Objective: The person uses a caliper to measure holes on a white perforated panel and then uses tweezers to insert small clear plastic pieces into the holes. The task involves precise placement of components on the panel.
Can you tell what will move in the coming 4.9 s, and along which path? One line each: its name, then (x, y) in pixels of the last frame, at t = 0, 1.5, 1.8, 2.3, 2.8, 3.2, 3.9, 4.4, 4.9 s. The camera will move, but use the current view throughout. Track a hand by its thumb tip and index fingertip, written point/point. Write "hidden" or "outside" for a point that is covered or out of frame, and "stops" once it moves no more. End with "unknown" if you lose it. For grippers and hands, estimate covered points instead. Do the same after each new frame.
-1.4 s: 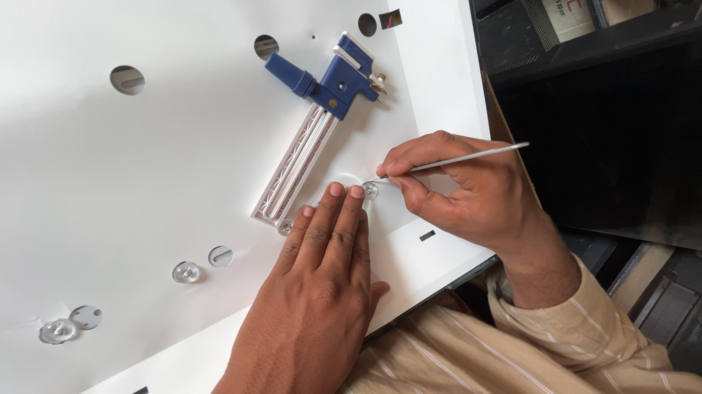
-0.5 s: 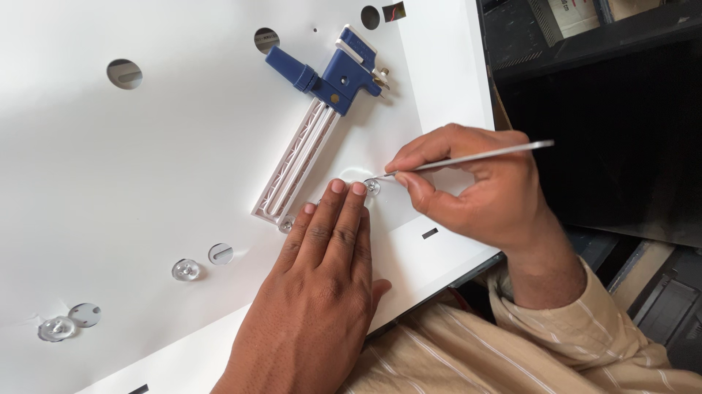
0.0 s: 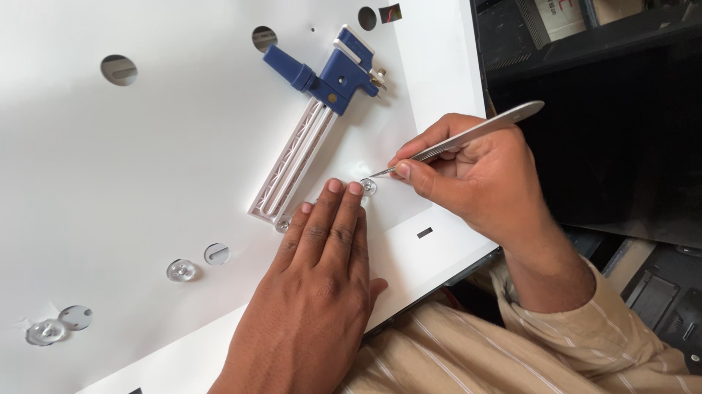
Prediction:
metal scalpel: (454, 140) (459, 174) (459, 180) (462, 180) (471, 181) (476, 181) (456, 212) stops
left hand: (390, 283)/(358, 212) (385, 279)/(355, 212) (386, 278)/(355, 208) (388, 266)/(365, 196) (385, 262)/(362, 194) (349, 211)/(355, 193) (366, 174)/(350, 181) (364, 176)/(348, 182) (365, 171)/(350, 178)
right hand: (404, 168)/(404, 156) (411, 174)/(405, 168) (414, 181)/(408, 170) (415, 176)/(408, 172) (425, 178)/(419, 170) (438, 177)/(441, 166) (450, 208)/(441, 194) stops

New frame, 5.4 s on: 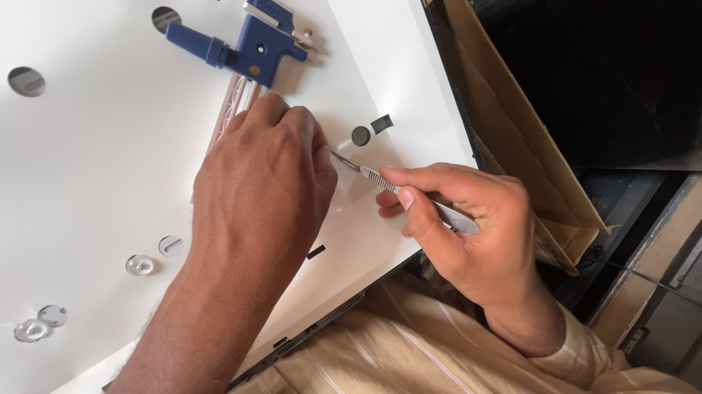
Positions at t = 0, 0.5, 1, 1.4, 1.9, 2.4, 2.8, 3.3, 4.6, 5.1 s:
metal scalpel: (404, 190) (418, 191) (409, 194) (395, 198) (385, 205) (367, 210) (372, 210) (372, 199) (368, 188) (363, 196)
left hand: (316, 144)/(302, 155) (311, 129)/(307, 141) (315, 123)/(311, 127) (318, 120)/(318, 115) (324, 120)/(317, 111) (322, 120)/(318, 108) (325, 115)/(321, 99) (320, 112)/(322, 101) (317, 118)/(322, 104) (319, 117)/(325, 98)
right hand: (404, 192)/(390, 176) (415, 195)/(401, 169) (412, 198)/(390, 175) (399, 206)/(382, 178) (387, 209)/(362, 178) (366, 216)/(351, 180) (375, 215)/(354, 180) (373, 206)/(361, 172) (376, 199)/(360, 169) (368, 198)/(351, 170)

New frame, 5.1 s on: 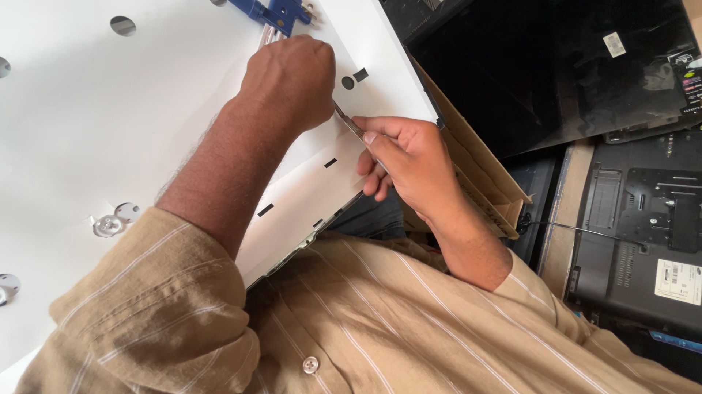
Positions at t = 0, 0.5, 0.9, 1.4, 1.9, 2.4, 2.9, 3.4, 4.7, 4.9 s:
metal scalpel: (363, 139) (359, 147) (358, 148) (354, 152) (358, 147) (456, 62) (332, 97) (322, 113) (455, 68) (454, 68)
left hand: (315, 95)/(317, 80) (313, 90)/(314, 83) (312, 96)/(312, 85) (312, 94)/(312, 85) (312, 90)/(313, 83) (333, 112)/(331, 96) (372, 235)/(315, 140) (366, 204)/(311, 137) (317, 119)/(308, 113) (320, 119)/(321, 103)
right hand: (369, 135)/(350, 123) (362, 140)/(344, 127) (359, 142)/(343, 128) (359, 145)/(339, 133) (367, 141)/(346, 130) (419, 85)/(418, 74) (323, 113)/(311, 94) (323, 102)/(323, 104) (426, 75)/(415, 80) (425, 76)/(416, 83)

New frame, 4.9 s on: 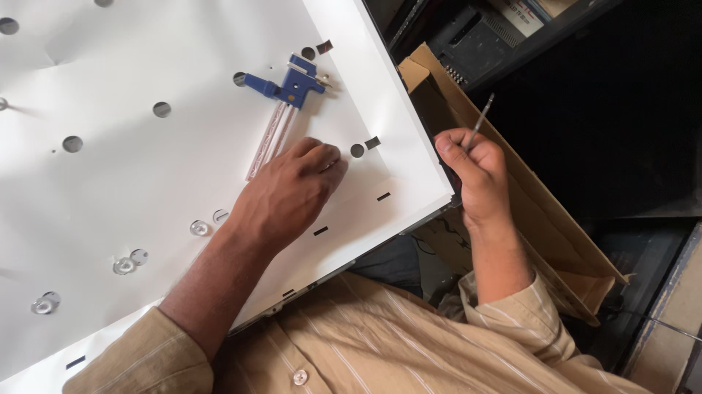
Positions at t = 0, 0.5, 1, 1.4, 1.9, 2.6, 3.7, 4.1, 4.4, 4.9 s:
metal scalpel: (473, 134) (464, 128) (513, 99) (416, 128) (405, 126) (407, 139) (403, 148) (405, 150) (404, 151) (401, 143)
left hand: (338, 174)/(344, 159) (338, 185)/(349, 159) (359, 239)/(344, 185) (355, 236)/(344, 206) (369, 236)/(353, 202) (369, 226)/(353, 189) (360, 229)/(346, 199) (366, 227)/(344, 202) (365, 228)/(343, 204) (365, 229)/(351, 189)
right hand: (444, 139)/(437, 144) (446, 129)/(439, 125) (492, 100)/(470, 78) (393, 132)/(385, 120) (374, 144)/(368, 133) (374, 150)/(370, 141) (367, 155)/(360, 150) stops

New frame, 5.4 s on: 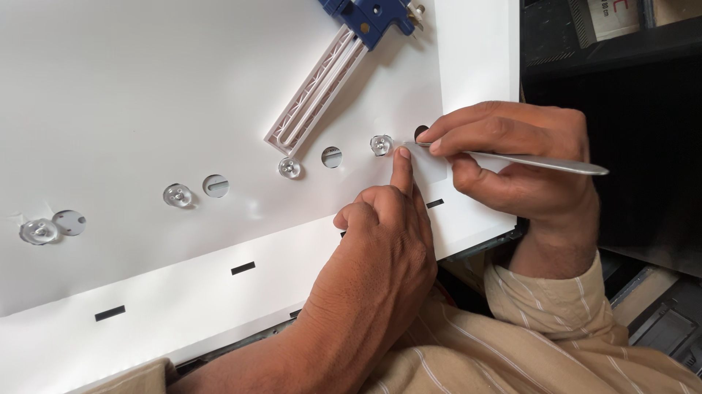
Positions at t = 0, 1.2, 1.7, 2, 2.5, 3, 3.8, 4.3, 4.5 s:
metal scalpel: (505, 158) (503, 127) (503, 122) (502, 122) (561, 145) (498, 166) (499, 154) (501, 166) (498, 170)
left hand: (395, 243)/(383, 186) (391, 249)/(381, 194) (399, 242)/(393, 177) (396, 244)/(393, 182) (404, 235)/(396, 175) (402, 249)/(391, 186) (388, 241)/(387, 192) (386, 241)/(381, 195) (384, 239)/(380, 195)
right hand: (447, 150)/(442, 143) (451, 136)/(437, 123) (445, 135)/(437, 121) (449, 134)/(441, 119) (480, 139)/(483, 133) (436, 144)/(440, 137) (434, 140)/(438, 135) (436, 147)/(437, 141) (433, 151)/(434, 142)

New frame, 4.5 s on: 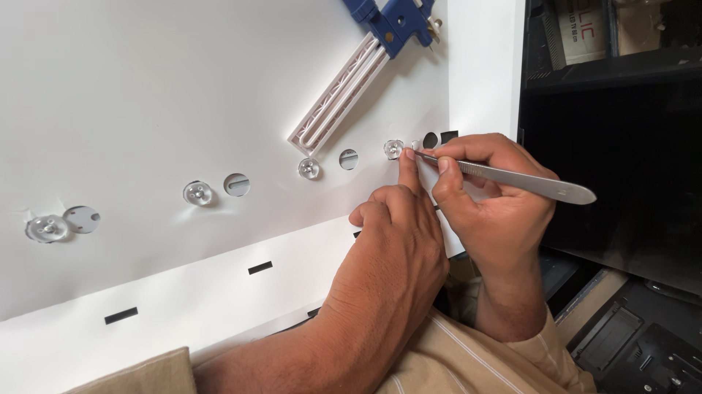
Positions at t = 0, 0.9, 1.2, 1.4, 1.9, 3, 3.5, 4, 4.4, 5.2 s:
metal scalpel: (502, 176) (459, 135) (466, 132) (473, 134) (519, 181) (495, 188) (495, 191) (522, 194) (571, 185) (461, 141)
left hand: (390, 239)/(387, 196) (402, 254)/(388, 206) (411, 256)/(391, 200) (449, 253)/(402, 202) (422, 154)/(408, 147) (417, 149)/(410, 145) (417, 147)/(410, 144) (421, 148)/(415, 143) (383, 210)/(380, 186) outside
right hand: (442, 155)/(443, 148) (419, 129)/(438, 126) (424, 137)/(441, 125) (443, 130)/(454, 119) (501, 170)/(493, 156) (480, 179)/(479, 162) (481, 180)/(479, 164) (505, 175)/(498, 163) (566, 179)/(552, 158) (389, 173)/(421, 169)

